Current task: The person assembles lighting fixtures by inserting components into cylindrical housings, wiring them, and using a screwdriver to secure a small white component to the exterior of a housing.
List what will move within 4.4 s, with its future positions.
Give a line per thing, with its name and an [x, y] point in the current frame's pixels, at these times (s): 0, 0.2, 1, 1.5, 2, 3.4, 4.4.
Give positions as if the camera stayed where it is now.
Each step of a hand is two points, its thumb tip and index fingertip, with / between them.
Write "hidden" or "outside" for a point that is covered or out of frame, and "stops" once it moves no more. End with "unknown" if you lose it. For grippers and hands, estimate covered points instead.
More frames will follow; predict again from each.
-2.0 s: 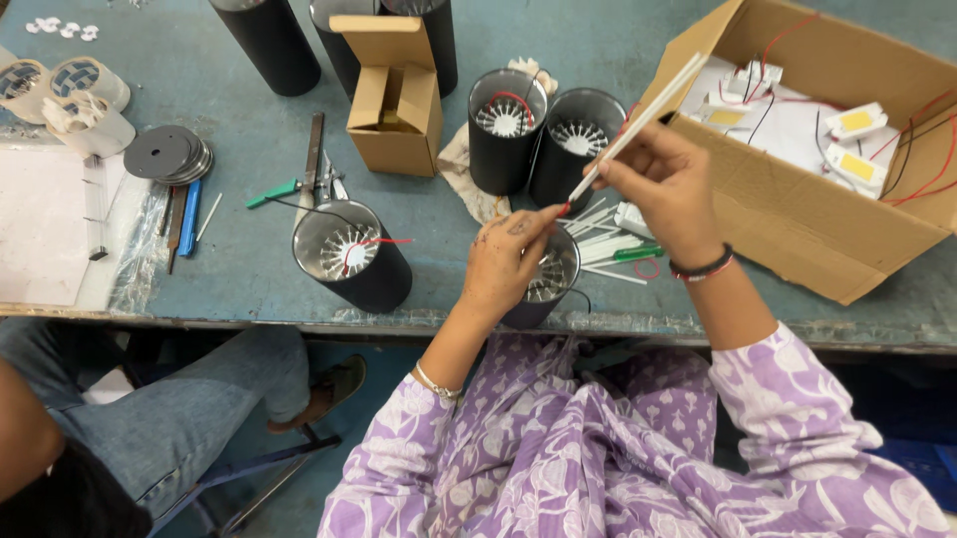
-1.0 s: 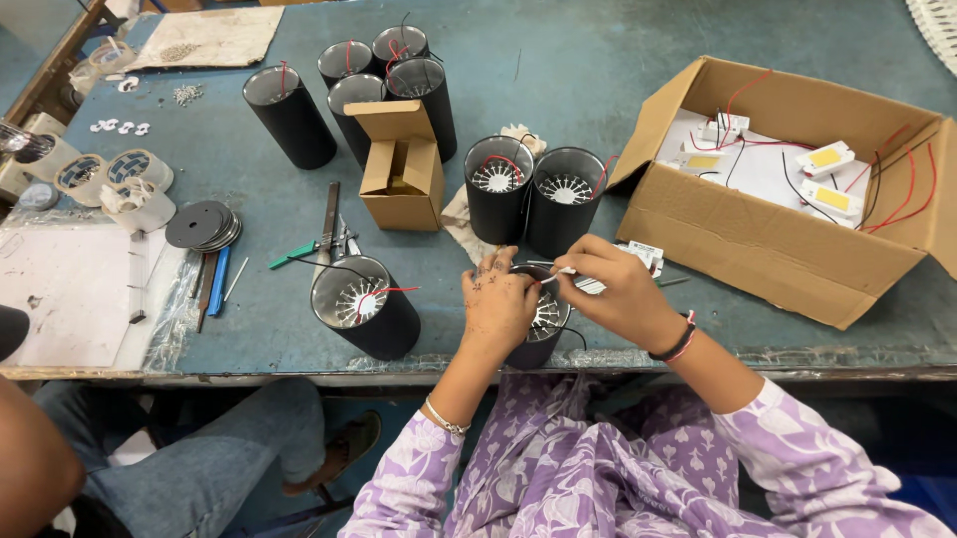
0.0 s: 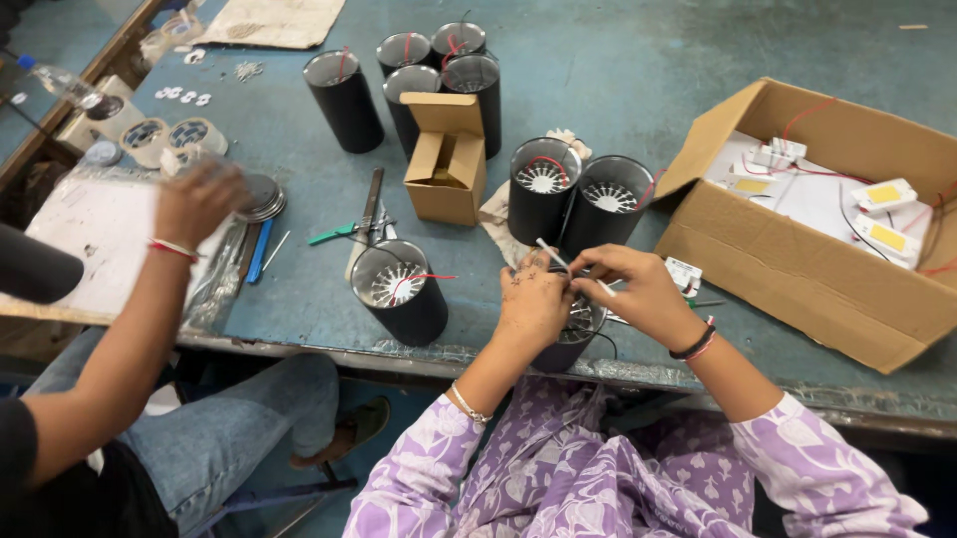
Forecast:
black cylindrical lamp housing: [568, 329] [569, 331] [581, 319] [582, 321] [587, 322] [563, 301] [563, 301]
thin white wire sleeve: [555, 256] [550, 250] [578, 258] [571, 273] [584, 263] [566, 277] [566, 277]
thin white wire sleeve: [604, 287] [619, 291] [613, 252] [616, 264] [648, 259] [706, 304] [695, 288]
left hand: [573, 288]/[567, 281] [574, 290]/[567, 281] [576, 294]/[575, 282] [583, 301]/[581, 283] [591, 293]/[588, 271] [643, 346]/[643, 335] [647, 321]/[646, 294]
right hand: [581, 286]/[579, 265] [579, 286]/[575, 260] [587, 286]/[584, 268] [588, 286]/[587, 273] [605, 285]/[603, 269] [668, 327]/[671, 309] [710, 289]/[702, 287]

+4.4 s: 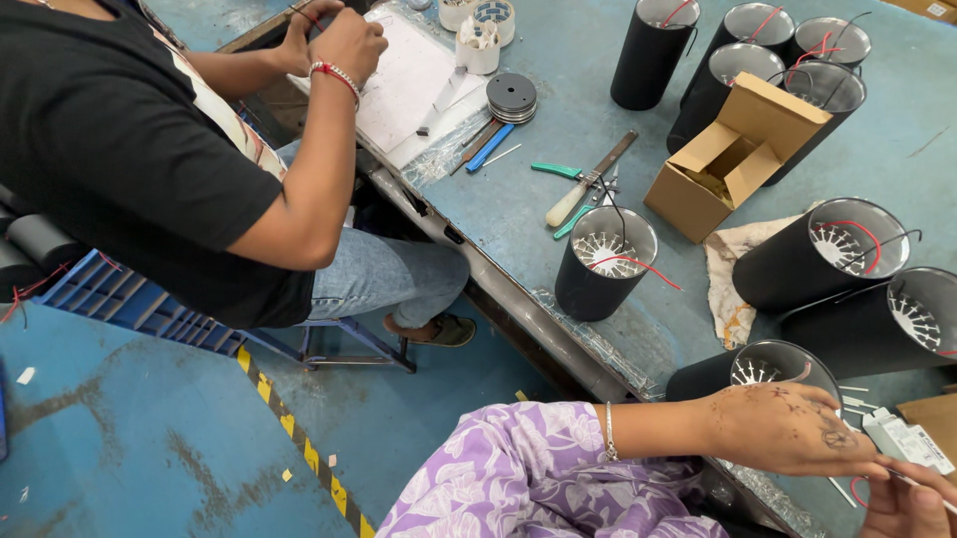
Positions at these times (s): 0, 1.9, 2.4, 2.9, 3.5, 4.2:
thin white wire sleeve: [900, 477] hidden [802, 494] [832, 493] [846, 484] [756, 457]
left hand: [857, 486]/[873, 456] [766, 461]/[792, 452] [753, 424]/[751, 423] [790, 437]/[779, 435] [752, 423]/[750, 419] [600, 326]/[593, 318]

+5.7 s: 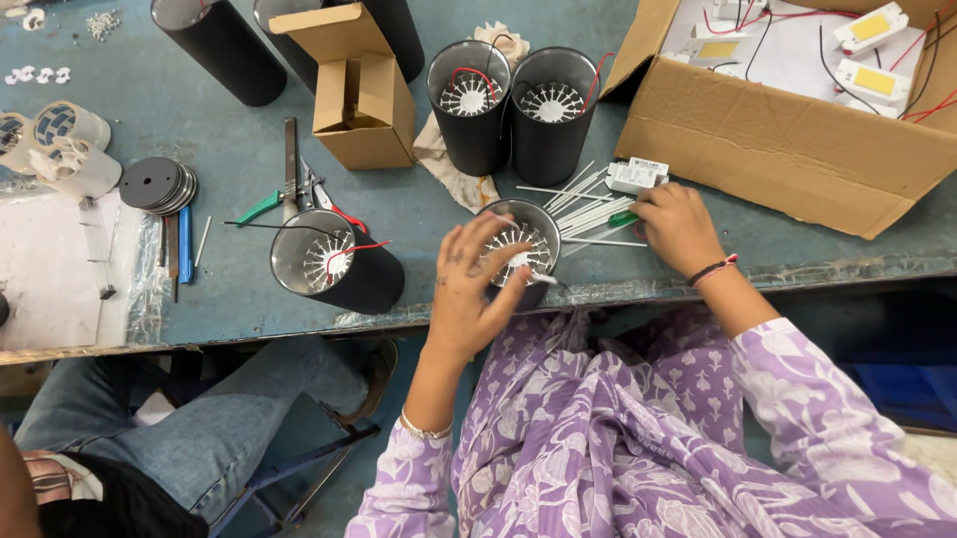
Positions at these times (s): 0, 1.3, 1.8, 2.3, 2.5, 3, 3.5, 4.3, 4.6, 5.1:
black cylindrical lamp housing: [517, 257] [462, 240] stops
white LED driver with wires: hidden hidden hidden hidden [613, 270] [600, 283] [584, 275] [552, 283] [547, 279] [543, 282]
green-handled screwdriver: [625, 218] hidden hidden hidden [678, 298] [629, 305] [622, 294] [611, 276] [576, 304] [577, 303]
left hand: [526, 273]/[526, 247] [536, 339]/[560, 308] [582, 336]/[599, 296] [559, 285]/[575, 248] [552, 288]/[563, 248] [565, 272]/[570, 250] [545, 291]/[541, 285] [537, 305]/[535, 298] stops
right hand: [645, 223]/[635, 212] [754, 106]/[770, 101] unknown

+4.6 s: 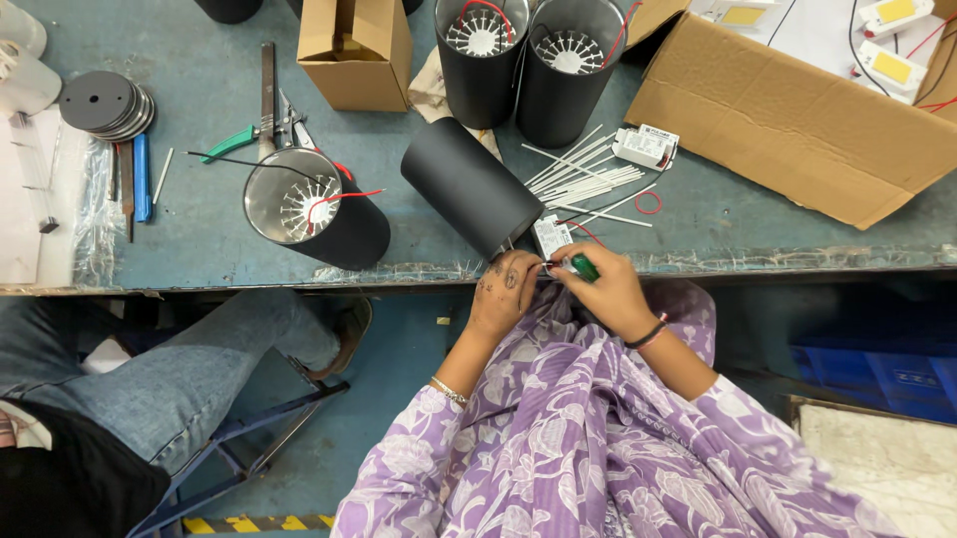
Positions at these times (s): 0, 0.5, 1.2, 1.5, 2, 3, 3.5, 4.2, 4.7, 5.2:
green-handled screwdriver: [583, 267] [583, 266] [585, 251] [620, 231] [596, 236] [576, 255] [583, 247] stops
right hand: [558, 270]/[562, 256] [562, 265]/[567, 258] [561, 262]/[575, 241] [655, 194]/[617, 238] [609, 204]/[600, 239] [586, 235]/[583, 259] [589, 226]/[589, 251] stops

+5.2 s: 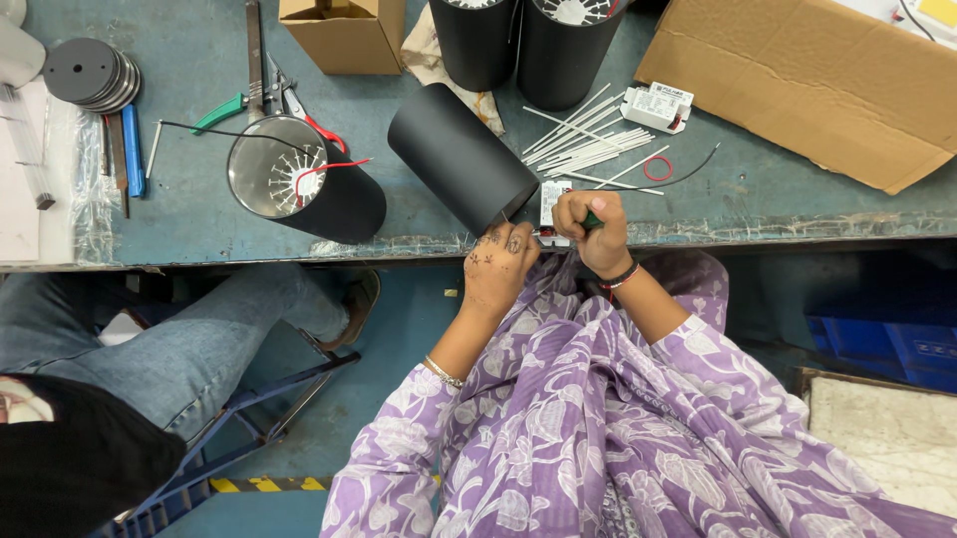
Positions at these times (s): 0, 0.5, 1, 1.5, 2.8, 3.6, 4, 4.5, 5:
white LED driver with wires: [555, 209] [555, 209] [555, 209] [555, 209] [521, 295] [539, 281] [534, 278] [553, 275] [560, 269]
green-handled screwdriver: [589, 220] [599, 215] [585, 221] [643, 207] [690, 168] stops
yellow tape backing strip: hidden hidden hidden hidden hidden [549, 263] [529, 271] [326, 33] hidden
left hand: [531, 237]/[527, 228] [532, 237]/[529, 229] [537, 238]/[530, 236] [537, 240]/[535, 224] [541, 304]/[518, 271] [544, 306]/[540, 294] [522, 280]/[513, 276] [285, 50]/[252, 41] outside
right hand: [599, 198]/[597, 225] [609, 190]/[603, 220] [590, 197]/[592, 225] [623, 208]/[651, 208] [574, 283]/[564, 250] [577, 273]/[573, 245] [568, 271]/[564, 242] [574, 273]/[567, 246] [581, 269]/[576, 247]

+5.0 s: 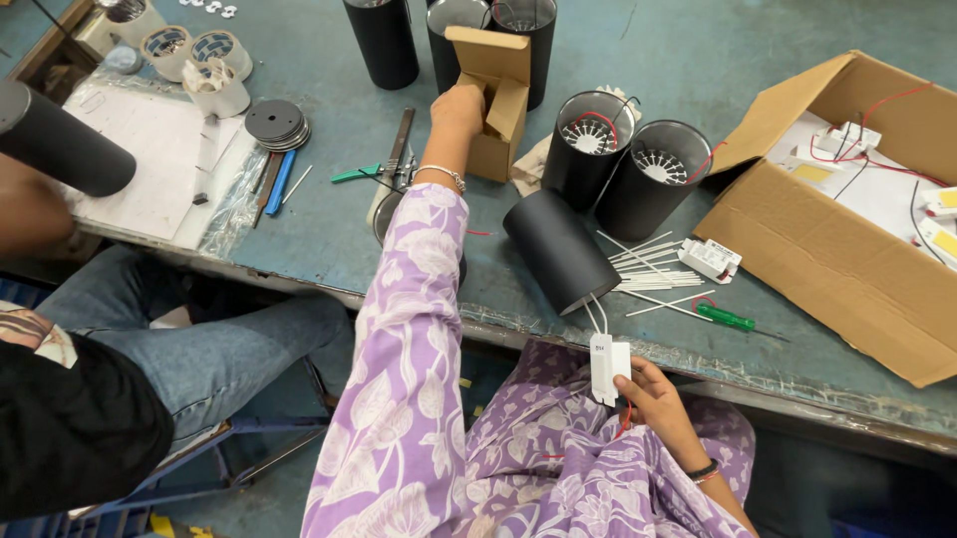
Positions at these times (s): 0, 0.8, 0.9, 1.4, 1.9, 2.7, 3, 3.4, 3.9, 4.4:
black cylindrical lamp housing: [561, 251] [565, 235] [571, 236] [586, 274] [576, 277] [555, 293] [566, 276] [580, 268] [576, 264] [589, 289]
white LED driver with wires: [609, 368] [616, 356] [615, 349] [665, 263] [619, 239] [568, 273] [581, 247] [582, 256] [577, 259] [594, 285]
left hand: [479, 118]/[480, 108] [597, 295]/[625, 275] [603, 286]/[623, 273] [560, 248]/[574, 251] [590, 265]/[563, 230] [578, 286]/[575, 229] [598, 305]/[582, 246] [584, 307]/[577, 271] [585, 306]/[584, 255] [587, 321]/[590, 291]
right hand: [620, 380]/[617, 361] [621, 373]/[618, 348] [621, 371]/[621, 346] [679, 297]/[667, 287] [642, 258]/[628, 250] [601, 279]/[579, 267] [599, 264]/[597, 253] [584, 306]/[592, 281] [587, 302]/[592, 289] [639, 331]/[628, 321]

